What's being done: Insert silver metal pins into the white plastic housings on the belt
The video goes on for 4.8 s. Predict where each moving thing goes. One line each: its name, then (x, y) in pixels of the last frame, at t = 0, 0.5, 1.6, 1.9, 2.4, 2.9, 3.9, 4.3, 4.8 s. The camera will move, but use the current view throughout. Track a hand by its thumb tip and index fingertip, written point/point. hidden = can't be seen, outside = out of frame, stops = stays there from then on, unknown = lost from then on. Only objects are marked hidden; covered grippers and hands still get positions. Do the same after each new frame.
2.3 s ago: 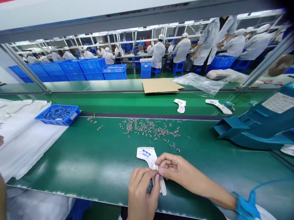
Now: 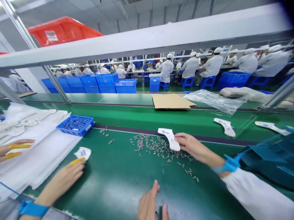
white plastic housing: (170, 137) (197, 128) stops
white plastic housing: (83, 153) (83, 153) (168, 194) (168, 194) (165, 194) (162, 191) (169, 128) (177, 122) (177, 122)
left hand: (118, 179)/(121, 169) (126, 172)/(125, 163) outside/(174, 215) (165, 211)/(171, 212) (164, 213)/(166, 208) (168, 219)/(164, 196) (165, 212)/(162, 192) (163, 210)/(165, 198) (174, 212)/(178, 202)
right hand: (172, 139)/(174, 137) (193, 136)/(191, 135) (177, 205)/(177, 217) (168, 205)/(170, 219) (167, 203)/(170, 210) (167, 201)/(171, 207) (169, 129)/(170, 128) (191, 163)/(189, 163) (195, 184)/(195, 186)

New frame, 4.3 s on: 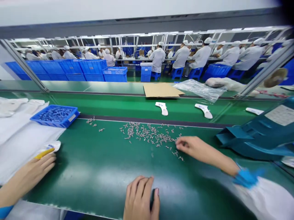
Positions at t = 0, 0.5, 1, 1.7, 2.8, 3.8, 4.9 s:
white plastic housing: (51, 147) (51, 147) (51, 147) (51, 147) (51, 147) (51, 147) (165, 195)
small silver metal pin: hidden (179, 162) (169, 172) (162, 170) (164, 173) (169, 175) (192, 177)
left hand: (151, 188)/(153, 178) (161, 188)/(165, 180) (167, 178)/(170, 174) (157, 173)/(162, 174) (163, 179)/(164, 170) (154, 169)/(160, 187) (154, 208)/(153, 195)
right hand: (177, 145)/(175, 146) (180, 163)/(179, 165) (170, 173)/(165, 171) (163, 172)/(162, 171) (169, 173)/(167, 177) (173, 174)/(172, 180) (192, 175)/(195, 183)

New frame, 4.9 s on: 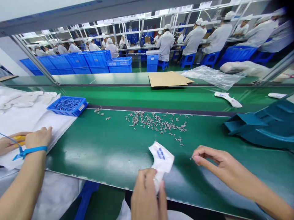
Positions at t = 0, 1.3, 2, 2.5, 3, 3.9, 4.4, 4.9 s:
white plastic housing: (161, 164) (163, 165) (171, 157) (172, 96) (177, 100) stops
white plastic housing: hidden (92, 140) (92, 140) (91, 137) (121, 149) (143, 154) (141, 152) (141, 152)
left hand: (154, 181)/(153, 171) (165, 189)/(166, 175) (170, 185)/(170, 169) (98, 151)/(99, 146) (126, 170)/(130, 157) (149, 168)/(144, 149) (152, 165)/(145, 147) (152, 165)/(145, 148)
right hand: (192, 156)/(195, 164) (167, 171)/(167, 170) (174, 174)/(181, 180) (169, 100)/(169, 100) (154, 151)/(148, 146) (157, 156)/(157, 161) (153, 156)/(153, 161) (153, 155)/(154, 156)

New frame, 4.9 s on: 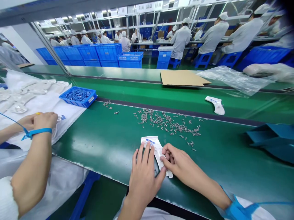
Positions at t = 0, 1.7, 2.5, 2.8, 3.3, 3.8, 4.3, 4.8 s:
white plastic housing: (157, 153) hidden (230, 100) stops
white plastic housing: hidden (116, 128) (153, 148) (166, 148) (165, 149) (162, 152) stops
left hand: (161, 166)/(154, 147) (149, 159)/(147, 143) (160, 182)/(166, 166) (174, 174)/(181, 164) (160, 165)/(166, 163) (160, 170)/(160, 156) stops

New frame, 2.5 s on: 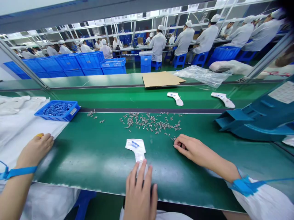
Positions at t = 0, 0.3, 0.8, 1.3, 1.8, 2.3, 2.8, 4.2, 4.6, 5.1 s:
white plastic housing: (138, 152) (147, 150) (147, 151) (145, 155) (143, 154) (143, 155) (142, 153) (140, 148) (137, 148) (135, 149)
left hand: (150, 184)/(153, 166) (160, 173)/(164, 162) (147, 167)/(151, 164) (149, 172)/(147, 158) (149, 171)/(147, 158) (149, 172)/(147, 159) (148, 170)/(144, 158) (142, 163)/(145, 154) (143, 164)/(145, 161) (143, 166)/(141, 156)
right hand: (176, 145)/(177, 148) (168, 154)/(169, 158) (150, 161)/(152, 165) (148, 159)/(151, 167) (148, 160)/(152, 168) (151, 160)/(151, 160) (152, 161)/(151, 163) (150, 159)/(150, 153) (144, 160)/(144, 159) (143, 155)/(144, 161)

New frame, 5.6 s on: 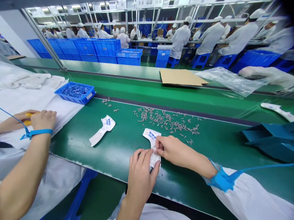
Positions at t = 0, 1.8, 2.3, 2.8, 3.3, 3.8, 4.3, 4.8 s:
white plastic housing: (154, 142) (241, 88) stops
white plastic housing: (103, 130) hidden hidden (176, 152) (173, 153) (171, 152) (172, 153) (168, 150)
right hand: (157, 149)/(158, 151) (200, 118)/(197, 119) (205, 126)/(203, 130) (180, 168)/(183, 173) (173, 162)/(175, 170) (172, 160)/(172, 163) (203, 124)/(198, 121) (203, 117)/(202, 117)

